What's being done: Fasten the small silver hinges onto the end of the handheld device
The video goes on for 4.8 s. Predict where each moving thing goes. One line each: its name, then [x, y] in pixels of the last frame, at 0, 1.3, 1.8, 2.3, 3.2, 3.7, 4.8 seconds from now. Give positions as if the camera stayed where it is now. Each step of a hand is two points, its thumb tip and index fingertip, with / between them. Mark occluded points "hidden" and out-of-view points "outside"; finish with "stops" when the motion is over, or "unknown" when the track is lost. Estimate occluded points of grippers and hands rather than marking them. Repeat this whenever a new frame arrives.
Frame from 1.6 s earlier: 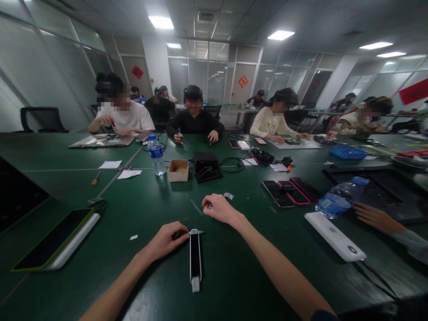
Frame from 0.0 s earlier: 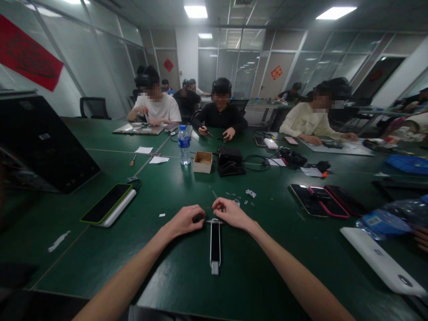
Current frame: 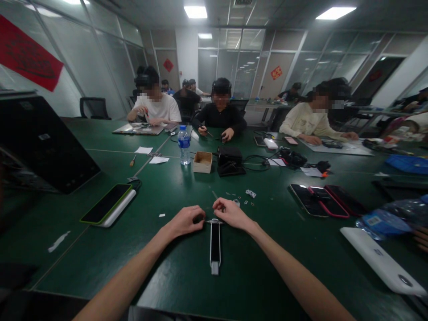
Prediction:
right hand: [215, 213]/[213, 210] [218, 213]/[219, 210] [219, 213]/[220, 210] [219, 213]/[220, 211] [219, 214]/[221, 212] [214, 215]/[216, 214] [225, 226]/[224, 226]

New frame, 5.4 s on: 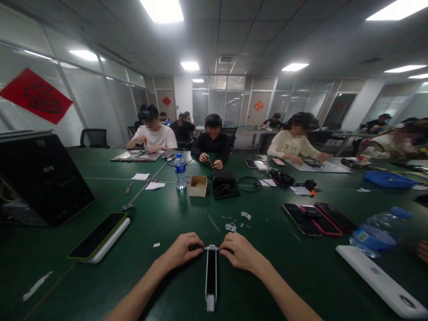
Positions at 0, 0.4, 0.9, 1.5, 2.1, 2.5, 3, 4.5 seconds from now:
small silver hinge: [231, 226] [231, 226] [231, 226] [231, 226] [230, 226] [214, 234] [207, 244] [199, 248]
left hand: [201, 252]/[204, 251] [204, 252]/[206, 250] [204, 250]/[207, 248] [207, 248]/[210, 247] [206, 250]/[211, 241] [211, 255]/[210, 229] [208, 251]/[210, 238] [199, 255]/[202, 247]
right hand: [223, 251]/[220, 252] [221, 252]/[218, 254] [220, 252]/[219, 253] [222, 249]/[222, 248] [233, 226]/[232, 224] [221, 233]/[219, 234] [212, 242]/[211, 242] [225, 247]/[225, 248]

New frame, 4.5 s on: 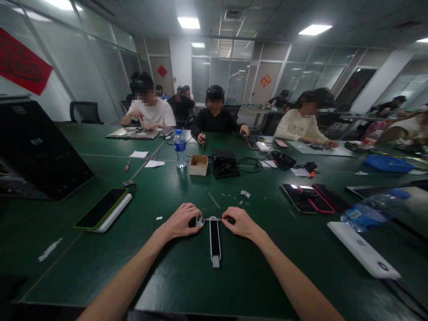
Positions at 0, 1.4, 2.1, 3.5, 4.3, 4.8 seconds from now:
small silver hinge: [245, 193] [245, 192] [224, 217] [228, 225] stops
left hand: [199, 227]/[202, 220] [203, 225]/[207, 220] [202, 222]/[206, 222] [208, 226]/[210, 225] stops
right hand: [224, 220]/[223, 221] [248, 194]/[248, 193] [226, 222]/[222, 221] [238, 213]/[234, 210] [245, 211]/[241, 210] [228, 223]/[225, 224]

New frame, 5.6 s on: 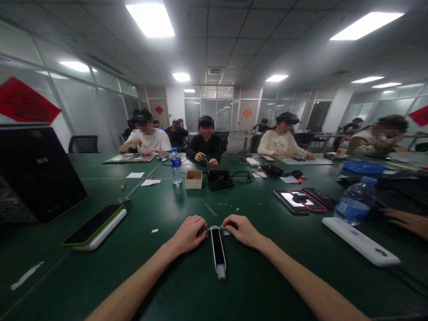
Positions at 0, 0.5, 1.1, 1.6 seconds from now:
right hand: [226, 227]/[223, 228] [226, 229]/[223, 228] [224, 228]/[221, 226] [239, 206]/[238, 203]

